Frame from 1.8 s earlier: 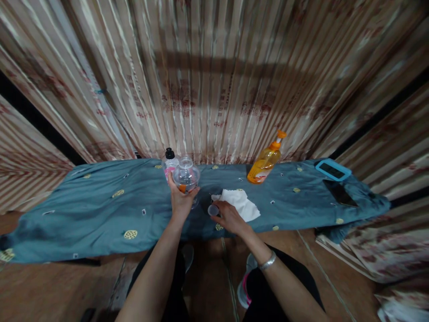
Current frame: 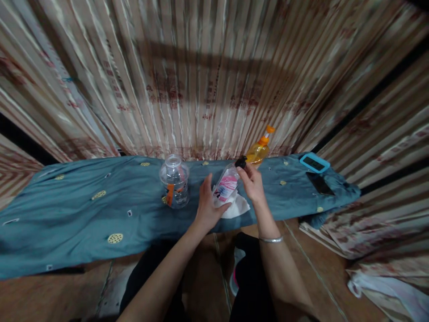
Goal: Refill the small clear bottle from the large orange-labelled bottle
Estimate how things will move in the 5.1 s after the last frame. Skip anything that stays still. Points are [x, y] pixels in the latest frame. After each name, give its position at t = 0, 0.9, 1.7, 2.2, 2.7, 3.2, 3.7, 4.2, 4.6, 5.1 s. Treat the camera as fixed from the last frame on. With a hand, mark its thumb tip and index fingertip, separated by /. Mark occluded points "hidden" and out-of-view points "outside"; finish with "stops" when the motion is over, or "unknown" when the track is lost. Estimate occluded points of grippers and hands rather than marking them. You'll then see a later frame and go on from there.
black bottle cap: [241, 162] [233, 165] [237, 168] stops
left hand: [231, 203]/[213, 175] [235, 192]/[224, 177] [235, 194]/[225, 177] stops
right hand: [237, 167]/[235, 164] [228, 170]/[226, 165] [228, 173]/[233, 166] [231, 172]/[236, 167] [232, 173]/[235, 167] [234, 173]/[235, 166] [232, 175]/[234, 164] stops

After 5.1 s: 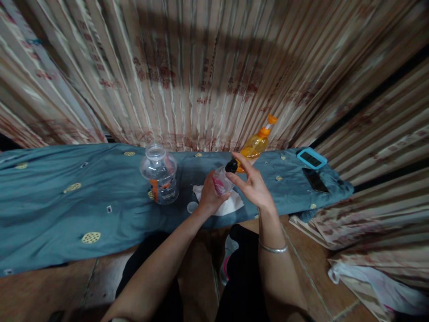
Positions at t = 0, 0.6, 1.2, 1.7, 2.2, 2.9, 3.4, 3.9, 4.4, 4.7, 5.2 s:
large orange-labelled bottle: [160, 177] [160, 177] [160, 177] [160, 177] [160, 177] [160, 177] [159, 175] [172, 188] [251, 206] [268, 205] [270, 201]
small clear bottle with pink label: [223, 180] [223, 179] [224, 179] [224, 180] [222, 180] [221, 189] [221, 189] [221, 189] [220, 182] [219, 179] [226, 178]
black bottle cap: [231, 166] [236, 163] [250, 185] [252, 192] [249, 194] [249, 194] [249, 194] [249, 194] hidden hidden hidden
left hand: [229, 193]/[219, 173] [229, 193]/[219, 172] [229, 194]/[219, 172] [233, 195]/[212, 167] [233, 195]/[208, 166] [190, 185]/[146, 157] [175, 180]/[150, 168] [187, 195]/[167, 178] [242, 223]/[226, 179] [228, 195]/[201, 161] [230, 191]/[217, 167]
right hand: [227, 173]/[230, 157] [232, 169]/[231, 159] [244, 183]/[246, 182] [246, 188]/[249, 183] [245, 178]/[250, 170] [252, 176]/[254, 171] [255, 174]/[258, 166] [221, 237]/[215, 223] [268, 229]/[242, 221] [296, 231]/[273, 217] [299, 225]/[280, 211]

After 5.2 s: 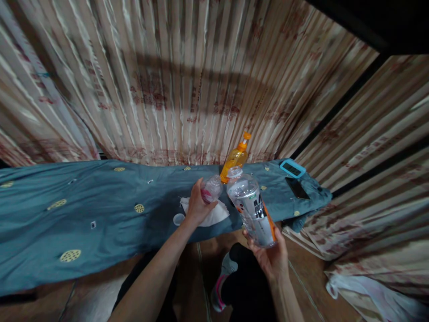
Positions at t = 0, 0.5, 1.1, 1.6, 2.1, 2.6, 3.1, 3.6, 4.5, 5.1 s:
large orange-labelled bottle: [251, 208] [252, 208] [253, 211] [254, 213] [256, 214] [257, 213] [259, 214] [264, 216] [266, 216] [271, 222]
left hand: [215, 201]/[203, 179] [218, 201]/[203, 181] [213, 201]/[205, 188] [217, 201]/[208, 187] stops
right hand: [274, 228]/[260, 218] [273, 226]/[261, 216] [275, 230]/[264, 220] [278, 232]/[267, 224] [285, 234]/[271, 225] [286, 238]/[273, 227] [282, 251]/[282, 229] [288, 254]/[289, 233] [291, 257]/[290, 231] [297, 261]/[297, 234]

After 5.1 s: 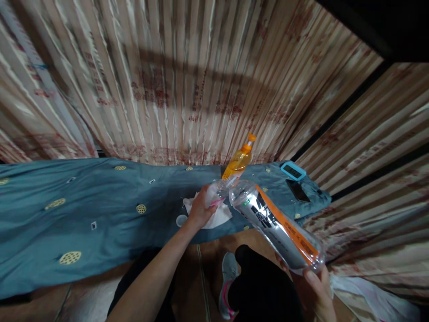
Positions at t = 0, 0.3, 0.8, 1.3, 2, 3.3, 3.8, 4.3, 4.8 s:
right hand: [304, 265]/[302, 237] [304, 263]/[302, 237] [306, 264]/[307, 236] [306, 268]/[311, 239] [307, 269]/[313, 236] [308, 270]/[316, 237] stops

